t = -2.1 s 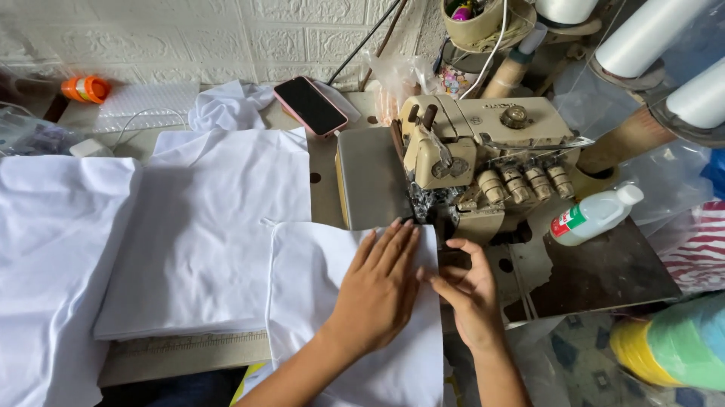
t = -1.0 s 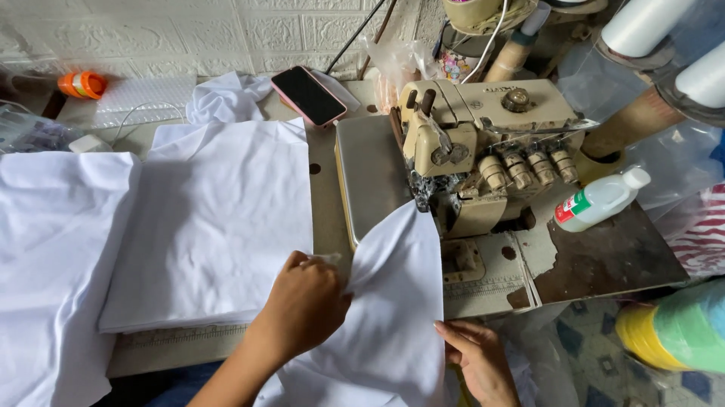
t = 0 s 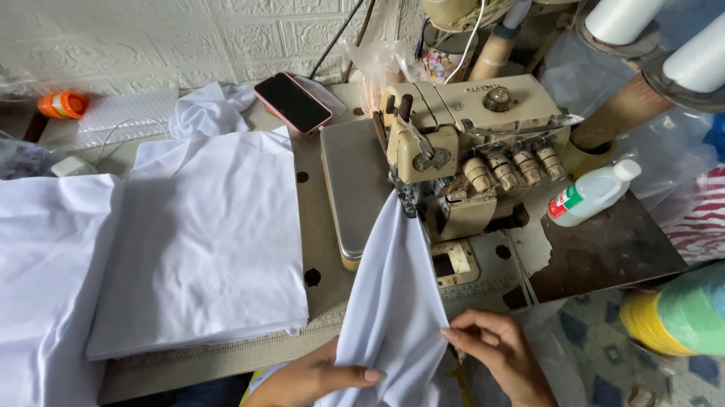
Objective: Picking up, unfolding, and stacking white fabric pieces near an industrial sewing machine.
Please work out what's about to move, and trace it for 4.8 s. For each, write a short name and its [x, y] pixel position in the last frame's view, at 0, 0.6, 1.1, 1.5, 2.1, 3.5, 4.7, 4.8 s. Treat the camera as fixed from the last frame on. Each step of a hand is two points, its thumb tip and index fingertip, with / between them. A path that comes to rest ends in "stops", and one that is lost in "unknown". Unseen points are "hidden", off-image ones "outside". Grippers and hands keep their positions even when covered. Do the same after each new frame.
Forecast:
white fabric piece: [391, 311] [358, 213] [394, 302] [436, 344] [393, 314] [369, 253] [350, 232] [346, 231]
left hand: [380, 374]/[395, 337] [369, 251]/[369, 239] [393, 390]/[415, 373] [406, 353]/[409, 322] [364, 263]/[365, 284] [355, 181]/[354, 180] [343, 232]/[346, 227] [355, 264]/[361, 258]
right hand: [449, 333]/[451, 347] [430, 220]/[426, 218] [439, 239]/[436, 251] [473, 289]/[471, 303] [405, 328]/[407, 315] [426, 273]/[420, 273] [449, 262]/[436, 254] [430, 265]/[400, 258]

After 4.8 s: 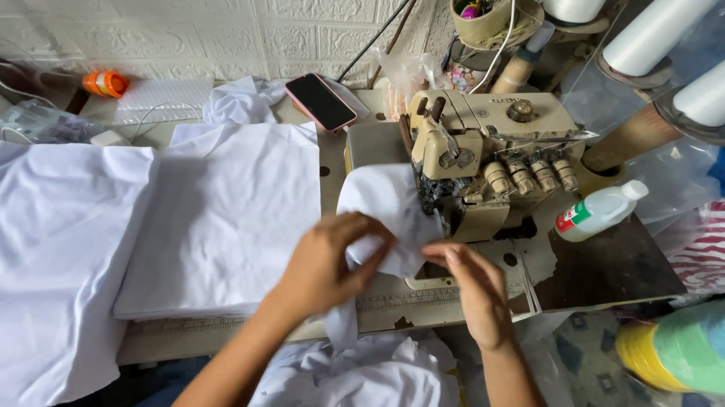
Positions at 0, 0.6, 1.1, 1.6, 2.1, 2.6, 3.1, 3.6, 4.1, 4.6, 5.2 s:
white fabric piece: [379, 220] [391, 300] [383, 273] [385, 273] [394, 272] [384, 269] [359, 239] [389, 309] [340, 391] stops
left hand: [388, 250]/[394, 246] [347, 258]/[318, 283] [335, 248]/[330, 263] [317, 247]/[320, 274] [345, 295]/[351, 314] [346, 328]/[321, 321] [338, 301]/[320, 306] [349, 360]/[360, 328] [293, 316]/[296, 285] [291, 306]/[295, 300] [260, 295]/[258, 274]
right hand: [454, 260]/[425, 252] [444, 366]/[410, 320] [479, 350]/[444, 313] [474, 339]/[416, 321] [446, 352]/[425, 320] [436, 348]/[437, 341] [398, 262]/[387, 237] [431, 277]/[422, 264] [411, 341]/[438, 354] [349, 334]/[352, 329] [299, 271]/[297, 271]

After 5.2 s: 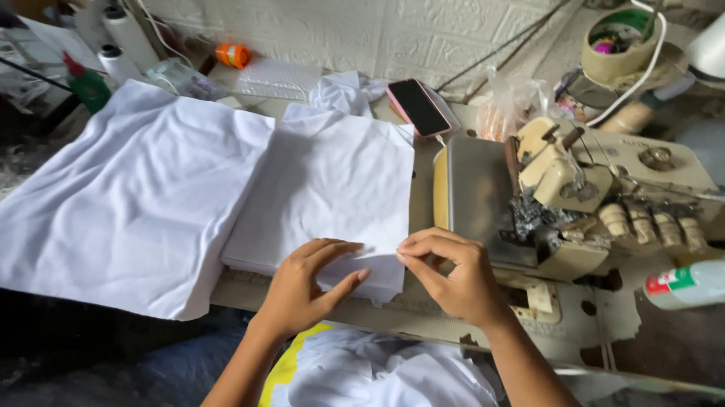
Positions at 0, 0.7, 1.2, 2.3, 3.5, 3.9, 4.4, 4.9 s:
white fabric piece: [326, 192] [403, 137] [410, 302] [412, 295] [472, 324] [470, 262] [457, 211] [523, 308]
left hand: [357, 270]/[357, 251] [246, 164]/[255, 162] [370, 212]/[351, 219] [536, 272]/[521, 227] [460, 387]/[477, 357] [486, 307]/[493, 279] [467, 246]/[466, 246] [520, 327]/[506, 291]
right hand: [401, 257]/[400, 257] [606, 171]/[615, 164] [535, 251]/[536, 246] [490, 353]/[485, 350] [516, 379]/[525, 389] [541, 290]/[541, 298] [531, 279]/[525, 267] [567, 252]/[560, 262]

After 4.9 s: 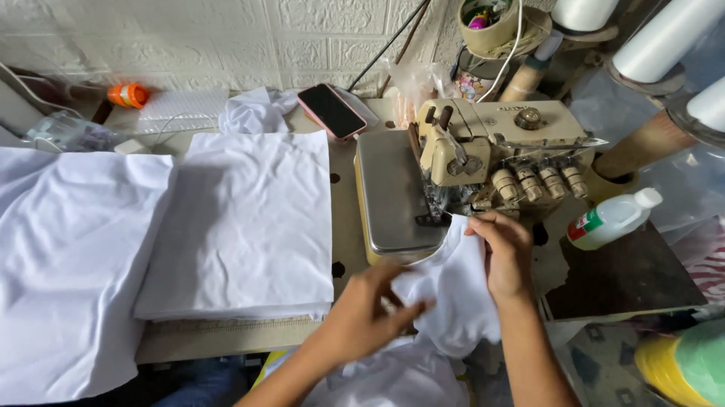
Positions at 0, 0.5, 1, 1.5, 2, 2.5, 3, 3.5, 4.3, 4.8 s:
white fabric piece: [453, 288] [460, 306] [371, 342] [360, 315] [354, 310] [360, 314] [398, 329] [418, 325] [391, 233] [394, 282]
left hand: [430, 314]/[419, 281] [362, 238]/[368, 246] [353, 283]/[366, 285] [291, 218]/[290, 206] [430, 261]/[426, 223] [436, 242]/[420, 207] [378, 321]/[352, 328] [404, 394]/[421, 372] [402, 263]/[391, 246] [411, 341]/[419, 317]
right hand: [473, 228]/[469, 238] [565, 324]/[538, 307] [454, 292]/[411, 290] [444, 258]/[451, 230] [443, 283]/[473, 254] [439, 341]/[439, 343] [448, 350]/[445, 350] [469, 367]/[477, 376] [448, 234]/[449, 239] [451, 261]/[432, 247]

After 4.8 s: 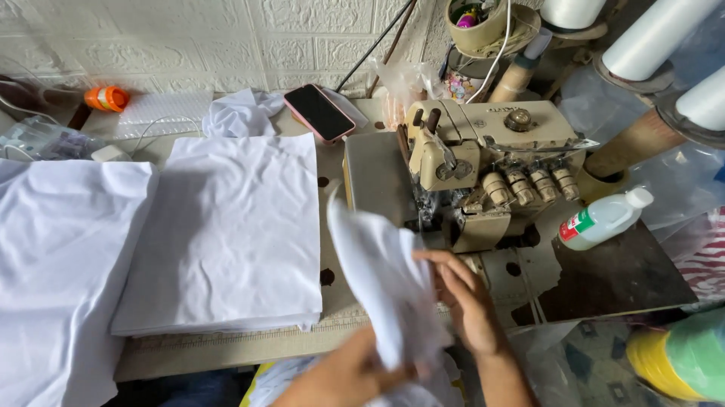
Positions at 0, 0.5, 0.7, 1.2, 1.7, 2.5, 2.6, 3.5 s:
white fabric piece: [387, 292] [453, 324] [480, 321] [465, 329] [412, 319] [397, 347] [397, 391] [367, 249]
left hand: [405, 355]/[413, 328] [428, 311]/[430, 274] [382, 306]/[376, 329] [380, 341]/[345, 360] [385, 284]/[409, 312] [290, 308]/[303, 319] [313, 374]/[315, 384] [423, 276]/[406, 200]
right hand: [446, 268]/[426, 253] [479, 269]/[470, 287] [540, 243]/[527, 241] [525, 256]/[509, 249] [436, 335]/[437, 340] [483, 363]/[492, 353] outside [422, 303]/[451, 232]

